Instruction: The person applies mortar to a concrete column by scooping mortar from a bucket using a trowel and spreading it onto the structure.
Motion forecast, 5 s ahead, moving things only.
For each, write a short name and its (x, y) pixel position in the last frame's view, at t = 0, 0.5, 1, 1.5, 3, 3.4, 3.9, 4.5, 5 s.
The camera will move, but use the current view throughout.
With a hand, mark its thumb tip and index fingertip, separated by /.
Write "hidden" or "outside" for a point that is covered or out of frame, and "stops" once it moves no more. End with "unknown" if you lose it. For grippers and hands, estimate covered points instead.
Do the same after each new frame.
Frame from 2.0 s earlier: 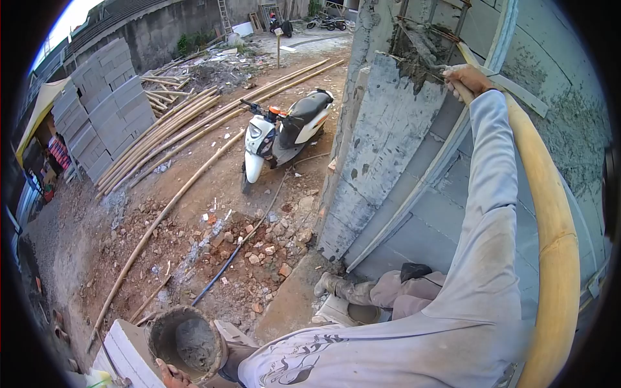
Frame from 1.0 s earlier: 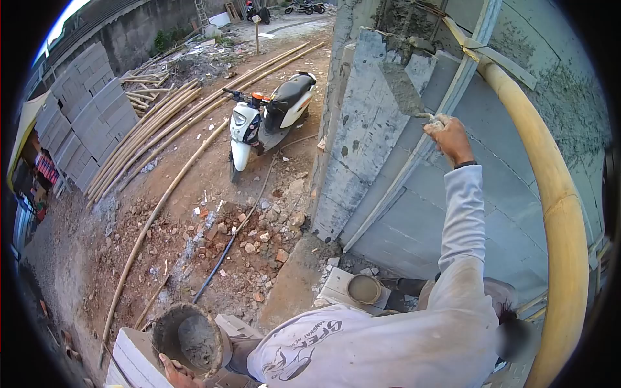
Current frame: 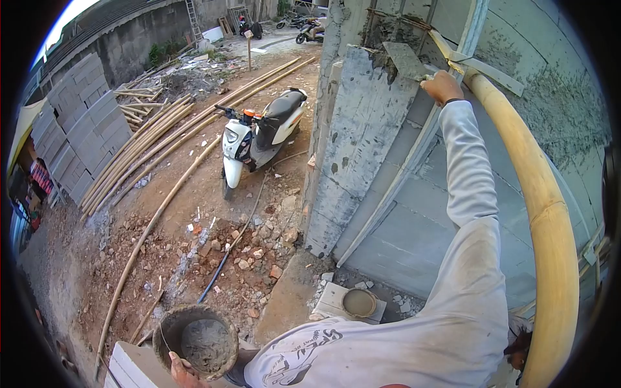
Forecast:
mortar-caked bucket with wire handle: (196, 343) (193, 344) (187, 351) (189, 353) (186, 353) (171, 359) (170, 387) outside (175, 382)
wooden-handled trowel: (415, 71) (429, 78) (421, 36) (412, 39) (407, 65) (214, 263) (152, 338) (132, 381) (111, 357)
left hand: (170, 354)/(187, 366) (165, 362)/(180, 372) (162, 373)/(177, 378) (164, 373)/(180, 381) (166, 374)/(175, 377) (158, 376)/(176, 381) (176, 384)/(192, 387) outside (193, 384)/outside
right hand: (428, 82)/(435, 88) (442, 93)/(448, 99) (424, 49)/(426, 50) (426, 41)/(427, 41) (421, 81)/(429, 76) (242, 254)/(232, 241) (161, 344)/(165, 342) (139, 385)/(141, 381) (121, 365)/(123, 362)

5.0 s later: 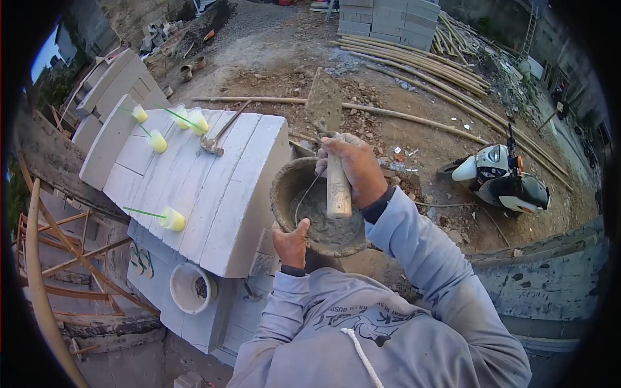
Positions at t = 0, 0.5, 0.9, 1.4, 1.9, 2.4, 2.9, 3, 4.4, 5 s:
mortar-caked bucket with wire handle: (315, 207) (329, 208) (324, 221) (325, 217) (355, 222) (352, 218) (334, 219) (339, 219) (348, 228) (346, 226)
wooden-handled trowel: (328, 126) (387, 133) (364, 220) (337, 241) (406, 229) (566, 265) hidden (589, 252) (353, 257) (368, 242)
left hand: (307, 222)/(287, 216) (298, 201)/(288, 185) (300, 216)/(289, 203) (301, 218)/(295, 208) (320, 226)/(314, 212) (319, 227)/(311, 217) (301, 225)/(297, 214) (306, 226)/(296, 212) (327, 231)/(320, 225) (318, 240)/(314, 229)
right hand: (327, 143)/(327, 144) (386, 147)/(385, 147) (386, 228)/(388, 222) (360, 249)/(363, 244) (434, 247)/(439, 246) (568, 293)/(568, 292) unknown

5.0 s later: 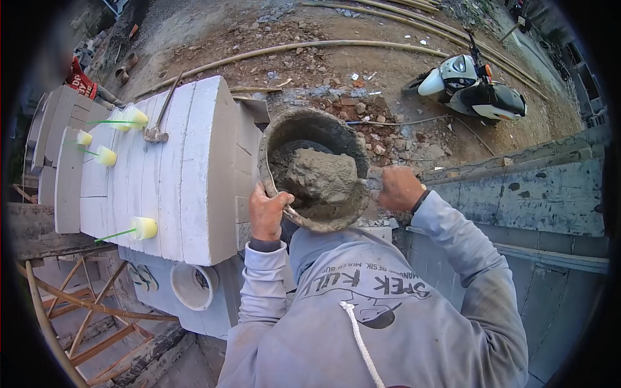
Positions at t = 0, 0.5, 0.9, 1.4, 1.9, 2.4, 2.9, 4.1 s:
mortar-caked bucket with wire handle: (314, 170) (320, 166) (301, 157) (306, 158) (309, 149) (304, 146) (302, 157) (303, 160)
wooden-handled trowel: (345, 180) (456, 156) hidden hidden (365, 141) (320, 151) (315, 174) hidden
left hand: (287, 195)/(280, 184) (284, 191)/(275, 171) (270, 189)/(272, 181) (272, 178)/(266, 170) (276, 168)/(262, 153) (295, 178)/(285, 168) (283, 191)/(273, 179) (274, 183)/(276, 185)
right hand: (381, 190)/(380, 184) (484, 185)/(487, 171) unknown

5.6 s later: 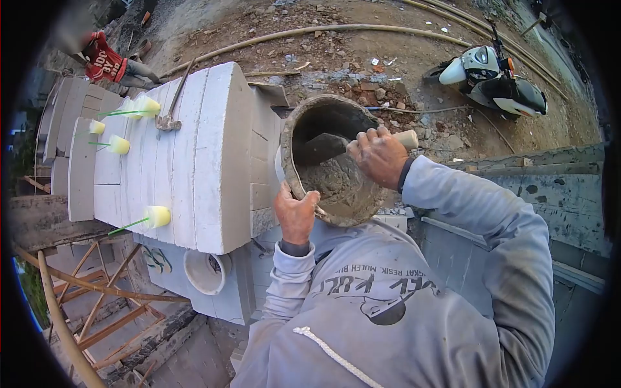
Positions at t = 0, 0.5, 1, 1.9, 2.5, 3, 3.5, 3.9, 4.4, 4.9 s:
mortar-caked bucket with wire handle: (332, 161) (338, 156) (350, 153) (469, 174) (368, 147) (331, 148) (311, 155) (311, 150) (306, 157) (313, 159)
wooden-handled trowel: (340, 145) (347, 178) (374, 168) hidden hidden (369, 136) (309, 127) (311, 117) (329, 155) (341, 140)
left hand: (313, 192)/(305, 183) (322, 183)/(313, 174) (324, 172)/(313, 157) (437, 163)/(433, 145) (334, 156)/(328, 135) (301, 169)/(293, 153) (295, 169)/(290, 162) (289, 172)/(284, 164) (277, 177)/(271, 171) (306, 179)/(297, 182)
right hand: (360, 158)/(362, 151) (369, 189)/(369, 184) (408, 181)/(407, 176) unknown

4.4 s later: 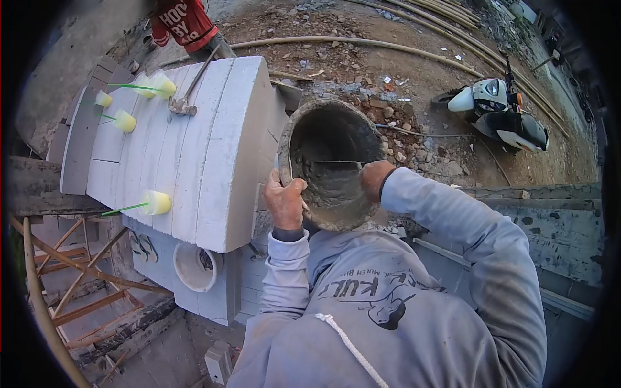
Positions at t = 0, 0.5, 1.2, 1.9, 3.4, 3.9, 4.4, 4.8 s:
mortar-caked bucket with wire handle: (332, 165) (340, 168) (336, 167) (385, 173) (365, 171) (338, 172) (354, 183) (350, 181)
wooden-handled trowel: (349, 166) (361, 152) (345, 186) (445, 187) (395, 156) (326, 177) (360, 156) (354, 209)
left hand: (300, 181)/(294, 174) (330, 186)/(321, 188) (318, 185)/(311, 176) (350, 180)/(342, 164) (335, 192)/(329, 181) (319, 206)/(312, 197) (331, 205)/(323, 196) (334, 200)/(324, 197)
right hand: (374, 188)/(372, 184) (373, 164)/(375, 163) (368, 199)/(370, 193) (469, 214)/(477, 207) (419, 176)/(419, 169) (341, 198)/(345, 190) (375, 169)/(377, 165) (369, 219)/(371, 214)

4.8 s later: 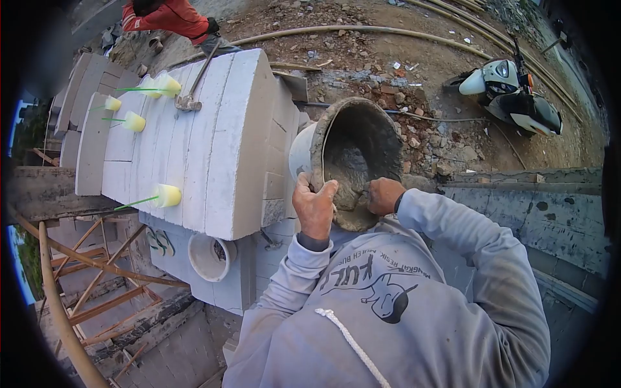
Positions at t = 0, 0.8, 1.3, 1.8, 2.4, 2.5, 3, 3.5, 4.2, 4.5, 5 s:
mortar-caked bucket with wire handle: (348, 163) (391, 159) (477, 186) (447, 185) (375, 150) (369, 150) (384, 151) (407, 143) (457, 170) (453, 175) (431, 160)
wooden-handled trowel: (359, 193) (455, 172) hidden hidden (377, 128) (375, 133) (373, 185) (412, 172) hidden hidden (576, 175)
left hand: (332, 183)/(323, 179) (356, 174)/(350, 164) (445, 180)/(441, 173) (419, 177)/(417, 165) (353, 168)/(349, 156) (349, 170)/(345, 161) (367, 156)/(359, 151) (368, 155)/(362, 139) (419, 166)/(417, 156) (418, 168)/(414, 161) (398, 161)/(394, 148)
right hand: (374, 203)/(376, 198) (478, 202)/(479, 189) unknown

